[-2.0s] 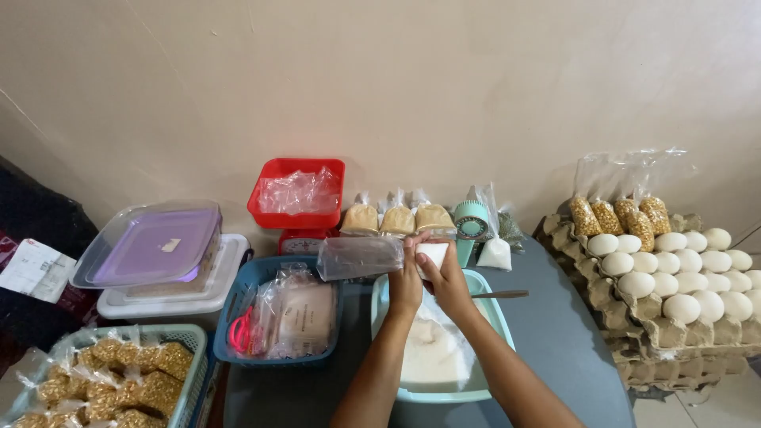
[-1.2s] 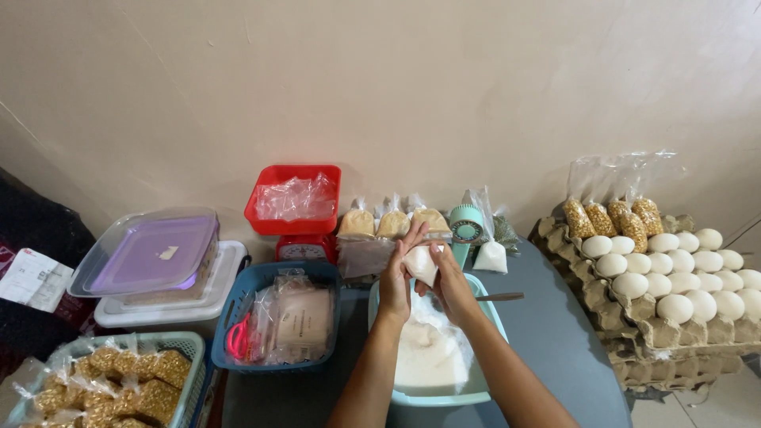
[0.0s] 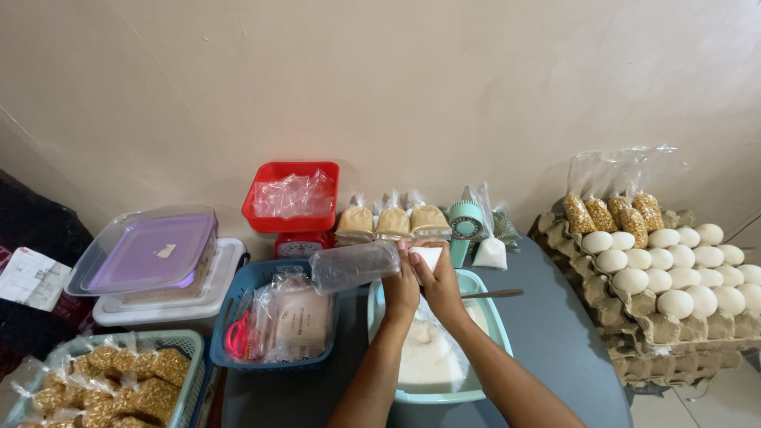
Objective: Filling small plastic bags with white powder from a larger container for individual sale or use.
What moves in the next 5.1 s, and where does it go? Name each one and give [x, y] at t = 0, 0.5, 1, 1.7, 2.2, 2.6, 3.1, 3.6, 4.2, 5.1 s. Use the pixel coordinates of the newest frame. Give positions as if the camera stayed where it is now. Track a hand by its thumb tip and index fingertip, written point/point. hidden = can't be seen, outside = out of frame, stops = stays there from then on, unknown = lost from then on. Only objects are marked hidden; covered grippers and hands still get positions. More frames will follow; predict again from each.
left hand: [409, 245]/[422, 242] [398, 244]/[418, 243] [404, 244]/[423, 236] [388, 241]/[405, 243] [387, 239]/[407, 246] [388, 242]/[408, 249] [402, 245]/[416, 245] [383, 242]/[400, 231] [392, 238]/[405, 222] [413, 247]/[408, 240]
right hand: [410, 248]/[421, 245] [442, 241]/[418, 250] [429, 249]/[415, 249] [407, 277]/[417, 252] [407, 267]/[417, 261] [403, 270]/[414, 260] [430, 250]/[416, 251] [426, 251]/[414, 242] [415, 277]/[423, 244] [412, 268]/[422, 235]

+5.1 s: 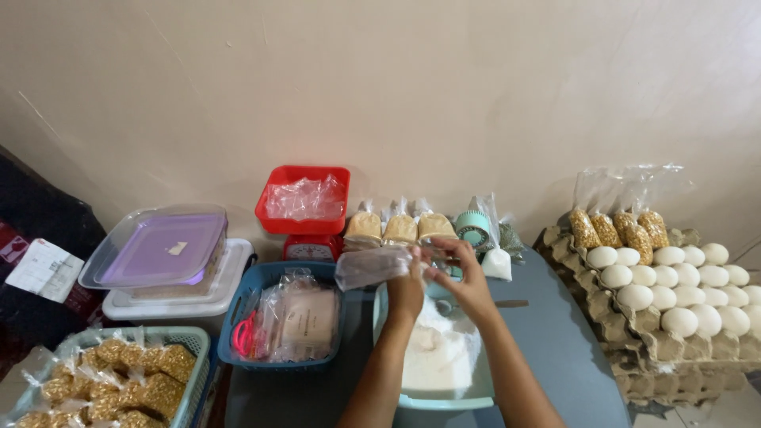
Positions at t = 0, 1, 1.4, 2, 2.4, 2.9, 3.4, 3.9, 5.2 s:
small clear plastic bag of white powder: [414, 264] [436, 267] [430, 278] [410, 257] [445, 266] [430, 287] [424, 259] [423, 262] [422, 267]
left hand: [420, 253]/[415, 246] [433, 278]/[436, 281] [417, 278]/[426, 282] [409, 264]/[413, 263] [424, 269]/[429, 272] [423, 280]/[418, 288] [406, 260]/[413, 272] [394, 265]/[416, 264] [407, 271]/[427, 270]
right hand: [421, 273]/[430, 242] [460, 245]/[442, 253] [440, 270]/[429, 281] [446, 278]/[434, 282] [445, 257]/[436, 263] [441, 246]/[436, 240] [429, 284]/[430, 271] [433, 281]/[433, 273] [436, 277]/[441, 271]

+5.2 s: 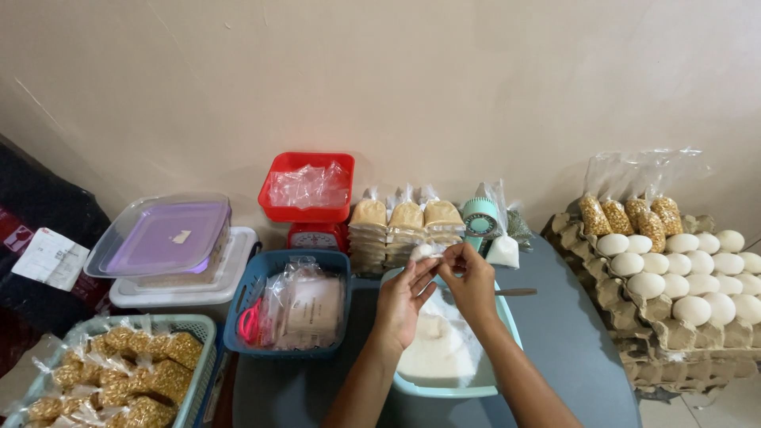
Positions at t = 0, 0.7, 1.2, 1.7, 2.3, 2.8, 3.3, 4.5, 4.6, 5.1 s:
small clear plastic bag of white powder: [428, 254] [435, 272] [436, 278] [434, 289] [430, 296] [426, 295] [427, 291] [429, 289] [427, 288] [423, 273]
left hand: [413, 259]/[433, 257] [430, 254]/[436, 252] [433, 257]/[437, 251] [432, 242]/[433, 238] [429, 238]/[431, 233] [417, 215]/[418, 212] [431, 245]/[438, 246] [431, 230]/[423, 242] [431, 228]/[423, 243] [432, 229]/[423, 237]
right hand: [441, 264]/[447, 259] [444, 257]/[443, 256] [441, 253]/[431, 248] [422, 261]/[419, 265] [418, 276]/[415, 279] [416, 275]/[407, 280] [422, 271]/[412, 270] [419, 263]/[410, 275] [418, 262]/[409, 275] [409, 285]/[408, 266]

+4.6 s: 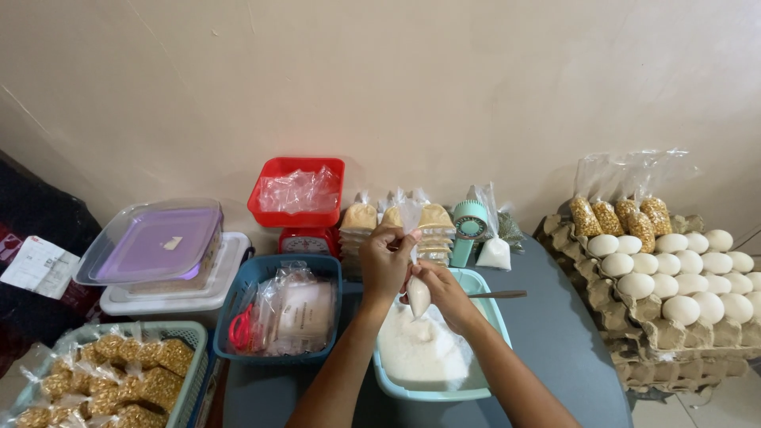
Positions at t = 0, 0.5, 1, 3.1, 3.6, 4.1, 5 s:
small clear plastic bag of white powder: [419, 291] [414, 276] [416, 275] [524, 253] [522, 249] [540, 241] [409, 261]
right hand: [409, 266]/[400, 278] [400, 288]/[400, 269] [398, 288]/[400, 269] [516, 267]/[530, 246] [518, 263]/[531, 243] [541, 252]/[552, 237] [414, 284]/[421, 253]

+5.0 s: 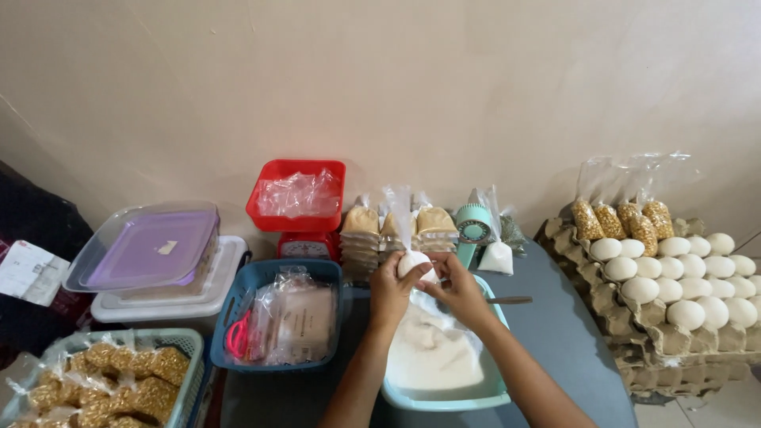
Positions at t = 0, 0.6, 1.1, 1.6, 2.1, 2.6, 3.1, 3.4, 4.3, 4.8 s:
small clear plastic bag of white powder: [414, 264] [421, 265] [421, 265] [423, 267] [423, 268] [416, 273] [417, 275] [426, 270] [505, 264] [495, 265]
left hand: [431, 265]/[414, 257] [400, 248]/[415, 254] [420, 254]/[412, 249] [421, 252]/[415, 247] [416, 252]/[418, 249] [404, 249]/[410, 249] [409, 249]/[415, 251] [395, 248]/[403, 241] [429, 270]/[430, 269] [429, 271]/[430, 270]
right hand: [419, 287]/[426, 256] [422, 283]/[426, 264] [422, 285]/[428, 263] [422, 286]/[428, 264] [421, 290]/[428, 266] [417, 291]/[420, 270] [419, 288]/[418, 281] [426, 283]/[428, 273] [503, 278]/[513, 262] [496, 280]/[508, 266]

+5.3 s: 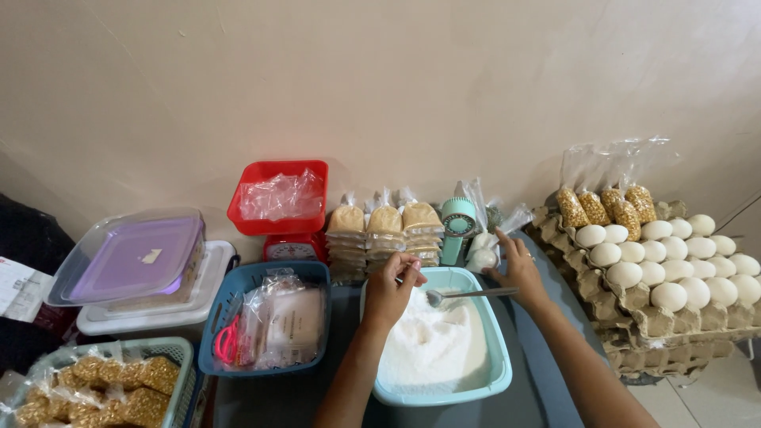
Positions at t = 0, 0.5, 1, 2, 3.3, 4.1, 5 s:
small clear plastic bag of white powder: [484, 256] [486, 257] [486, 257] [486, 257] [501, 262] [499, 262] [483, 253]
left hand: [416, 264]/[418, 264] [418, 266]/[417, 263] [421, 266]/[414, 248] [409, 256]/[417, 271] stops
right hand: [483, 270]/[496, 231] [524, 244]/[527, 218] [525, 272]/[523, 265] [507, 288]/[509, 278] [496, 265]/[505, 259] [495, 264]/[502, 259] [481, 261]/[492, 248]

